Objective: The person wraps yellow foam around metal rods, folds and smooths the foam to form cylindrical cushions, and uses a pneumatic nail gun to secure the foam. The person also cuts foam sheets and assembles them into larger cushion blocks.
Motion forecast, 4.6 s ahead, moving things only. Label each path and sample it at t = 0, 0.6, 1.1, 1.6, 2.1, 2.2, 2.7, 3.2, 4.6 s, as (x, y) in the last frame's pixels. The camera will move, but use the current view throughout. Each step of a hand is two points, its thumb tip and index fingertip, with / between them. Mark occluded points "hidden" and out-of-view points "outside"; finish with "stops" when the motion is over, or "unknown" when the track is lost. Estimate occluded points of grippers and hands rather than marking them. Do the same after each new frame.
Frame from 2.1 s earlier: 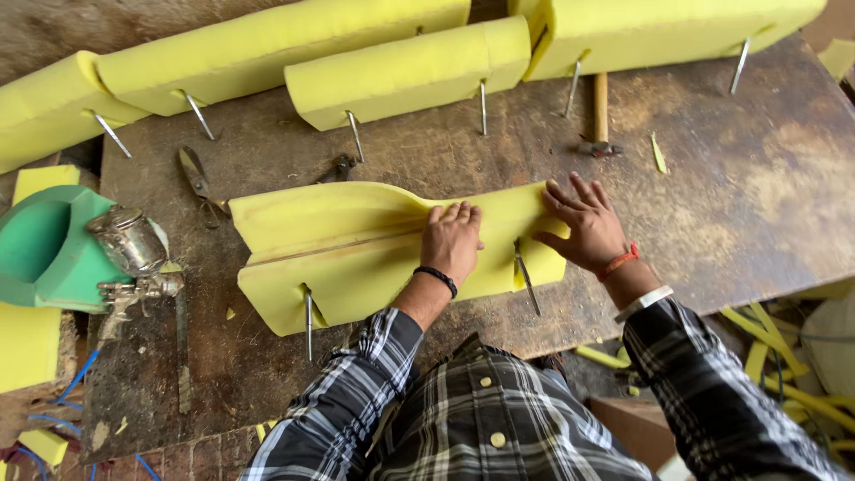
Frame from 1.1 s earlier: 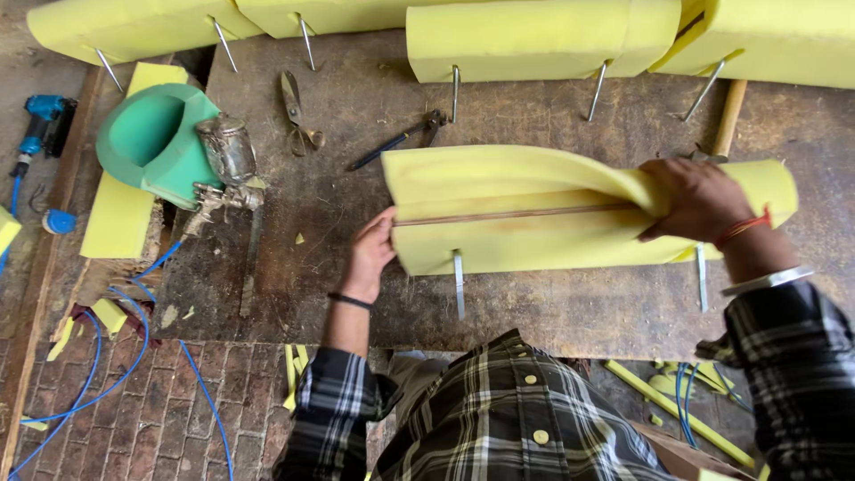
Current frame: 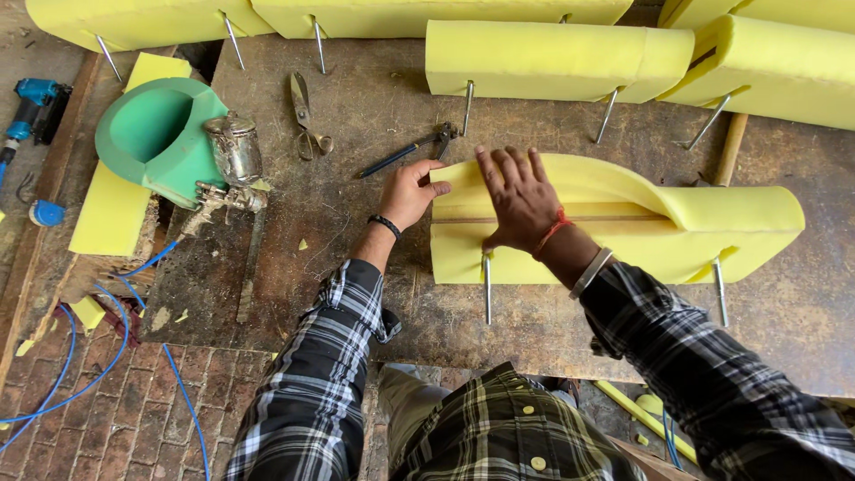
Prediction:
left hand: (449, 187)/(445, 169) (442, 199)/(454, 180) (437, 193)/(452, 193) (439, 219)/(451, 196) (455, 224)/(456, 179) (455, 214)/(462, 180) (471, 226)/(468, 180) (476, 204)/(489, 183) (498, 211)/(504, 202)
right hand: (482, 252)/(483, 145) (483, 223)/(482, 184) (481, 220)/(469, 195) (481, 222)/(468, 197) (482, 219)/(469, 197) (481, 219)/(469, 198) (495, 230)/(489, 182) (495, 226)/(491, 193) (513, 221)/(516, 208)

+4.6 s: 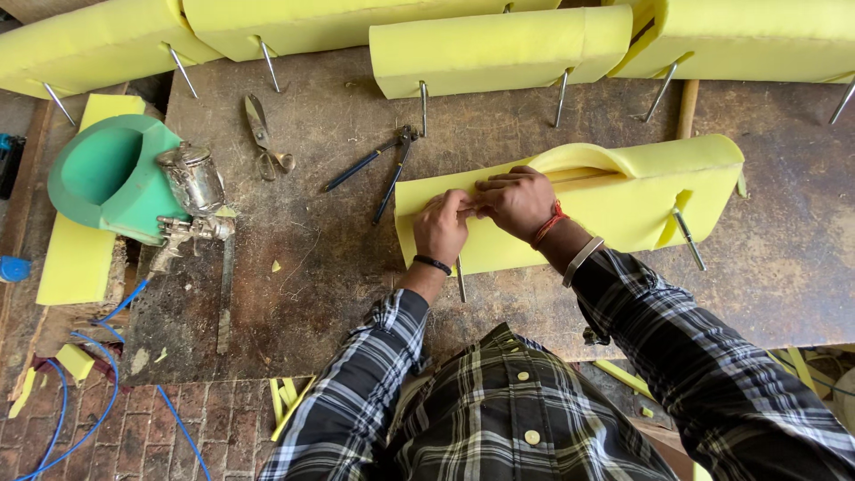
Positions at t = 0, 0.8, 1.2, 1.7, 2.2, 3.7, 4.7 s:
yellow foam-wrapped cushion with two metal rods: (568, 211) (575, 222) (526, 219) (522, 218) (518, 211) stops
left hand: (463, 204)/(467, 195) (467, 264)/(469, 196) (429, 242)/(426, 178) (453, 223)/(440, 170) (444, 198)/(454, 169) (476, 199)/(480, 181) (496, 210)/(490, 187)
right hand: (478, 212)/(478, 199) (532, 242)/(524, 182) (488, 241)/(474, 176) (476, 222)/(471, 190) (478, 207)/(472, 180) (509, 204)/(506, 175) (527, 209)/(524, 174)

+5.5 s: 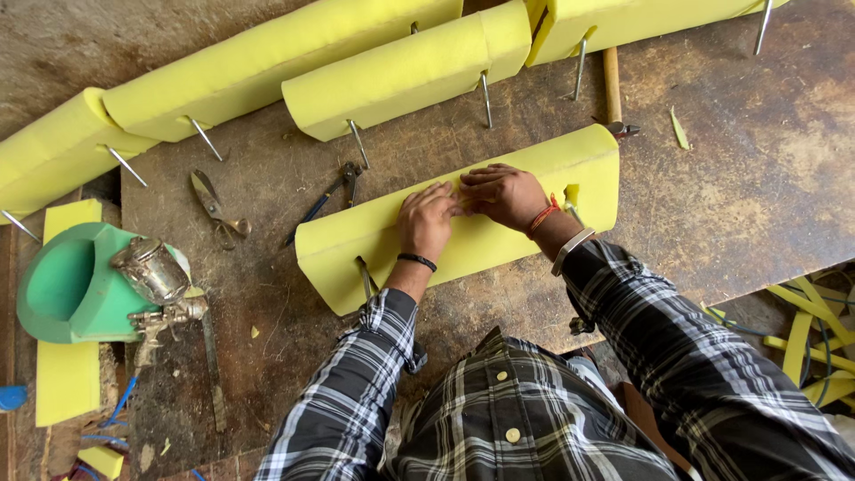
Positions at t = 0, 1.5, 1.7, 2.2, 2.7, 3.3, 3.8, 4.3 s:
left hand: (448, 200)/(455, 201) (483, 211)/(476, 199) (487, 210)/(478, 193) (445, 196)/(415, 179) (449, 203)/(416, 180) (448, 203)/(415, 180) (449, 201)/(416, 179) (454, 212)/(418, 187)
right hand: (465, 209)/(464, 189) (500, 202)/(496, 188) (504, 196)/(503, 187) (497, 223)/(501, 168) (472, 220)/(491, 157) (498, 208)/(494, 180) (500, 230)/(514, 165) (535, 152)/(551, 139)

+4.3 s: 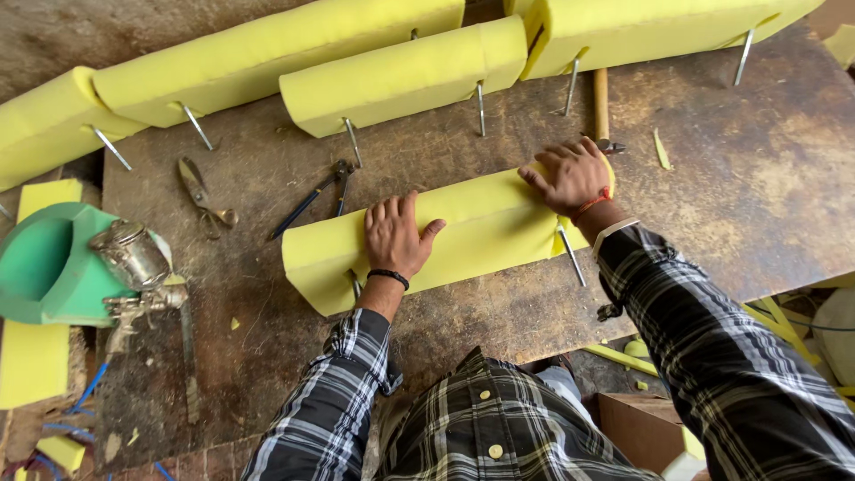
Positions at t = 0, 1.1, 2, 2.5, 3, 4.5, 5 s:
yellow foam-wrapped cushion with two metal rods: (445, 234) (444, 224) (434, 218) (441, 223) (438, 234) (396, 316) (426, 345)
left hand: (442, 218)/(409, 191) (358, 201)/(346, 222) (308, 205)/(312, 204) (283, 199)/(306, 217) (276, 213)/(288, 216) (413, 348)/(412, 321) (405, 381)/(396, 348)
right hand: (523, 166)/(540, 154) (461, 175)/(475, 162) (447, 181)/(458, 170) (455, 237)/(454, 168) (457, 250)/(447, 191) (461, 295)/(471, 287) (505, 391)/(523, 373)

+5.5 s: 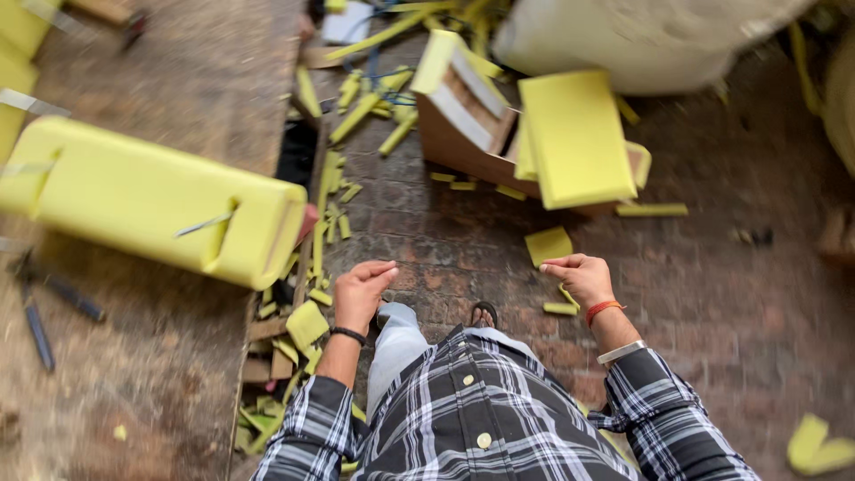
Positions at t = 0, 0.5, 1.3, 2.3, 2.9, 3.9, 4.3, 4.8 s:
left hand: (391, 271)/(389, 265) (519, 295)/(519, 293) (537, 400)/(532, 390) (724, 444)/(714, 450) (692, 344)/(682, 352) outside outside outside
right hand: (544, 266)/(549, 265) (580, 396)/(580, 394) outside outside (756, 426)/(742, 414) outside outside outside

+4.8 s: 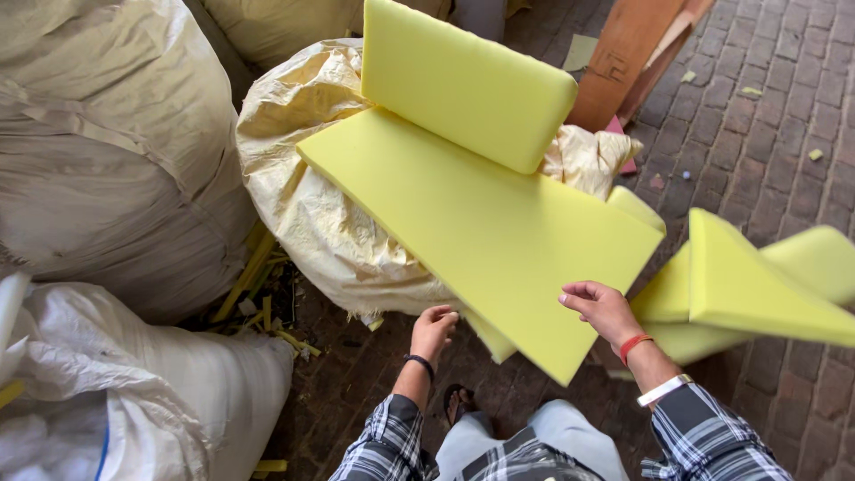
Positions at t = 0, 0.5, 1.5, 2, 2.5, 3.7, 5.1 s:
large flat yellow foam sheet: (488, 234) (482, 221) (375, 274) (317, 408) outside hidden outside
yellow foam-padded board with brown backing: (465, 84) (457, 88) (457, 71) (434, 148) (434, 181) hidden hidden
left hand: (455, 317)/(448, 310) (475, 295)/(444, 305) (352, 382)/(328, 410) outside outside outside outside
right hand: (565, 299)/(566, 294) (541, 108)/(574, 61) (537, 48)/(528, 46) (486, 217)/(494, 201) (444, 372)/(429, 351) unknown

